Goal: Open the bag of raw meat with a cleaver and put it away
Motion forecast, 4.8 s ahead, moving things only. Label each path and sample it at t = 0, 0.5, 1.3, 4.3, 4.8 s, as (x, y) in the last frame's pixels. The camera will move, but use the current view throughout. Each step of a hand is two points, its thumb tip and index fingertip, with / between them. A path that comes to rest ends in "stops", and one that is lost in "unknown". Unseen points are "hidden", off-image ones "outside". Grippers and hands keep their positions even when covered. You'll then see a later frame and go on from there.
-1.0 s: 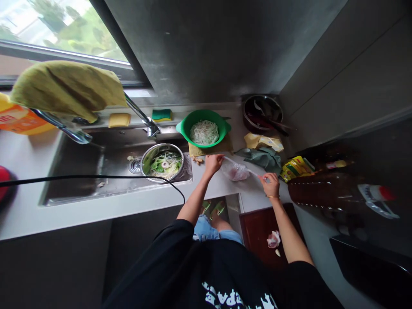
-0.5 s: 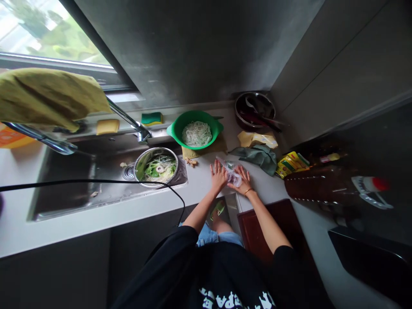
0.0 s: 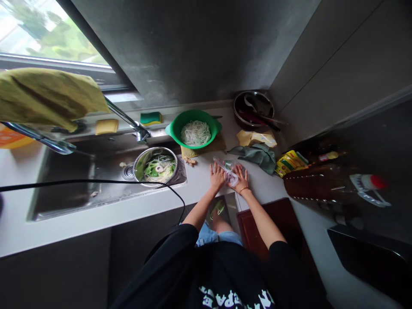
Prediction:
clear plastic bag of raw meat: (231, 177) (232, 171) outside hidden hidden
right hand: (229, 183)/(231, 170) (238, 172)/(238, 164) (263, 308)/(264, 294) unknown

